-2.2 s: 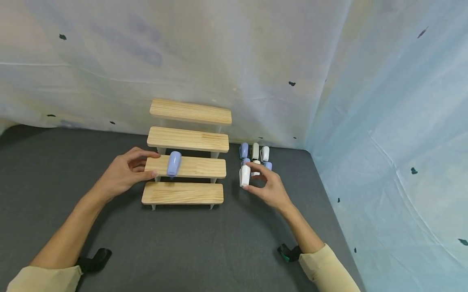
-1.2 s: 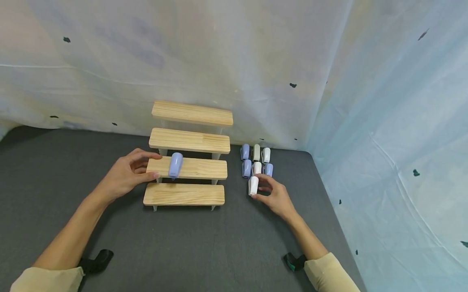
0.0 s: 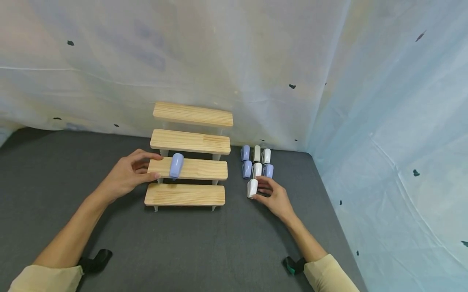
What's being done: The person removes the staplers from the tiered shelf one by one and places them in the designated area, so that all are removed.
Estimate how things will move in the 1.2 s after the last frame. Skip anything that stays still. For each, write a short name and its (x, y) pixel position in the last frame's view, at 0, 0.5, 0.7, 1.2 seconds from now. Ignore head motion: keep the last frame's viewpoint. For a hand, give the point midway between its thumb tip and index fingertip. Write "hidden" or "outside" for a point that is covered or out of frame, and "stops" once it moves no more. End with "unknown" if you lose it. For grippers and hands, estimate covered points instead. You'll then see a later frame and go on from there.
right hand: (252, 187) (255, 181) (253, 179) (240, 174)

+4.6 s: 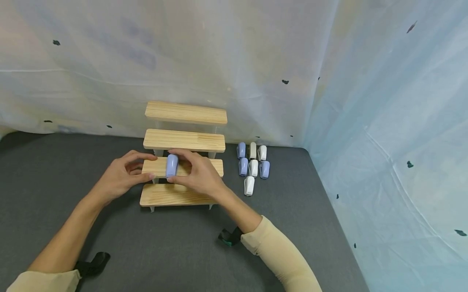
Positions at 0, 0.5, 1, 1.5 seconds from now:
lavender-blue mini stapler: (172, 166) (176, 166) (189, 166) (203, 167)
right hand: (164, 166) (169, 166) (182, 166) (197, 166)

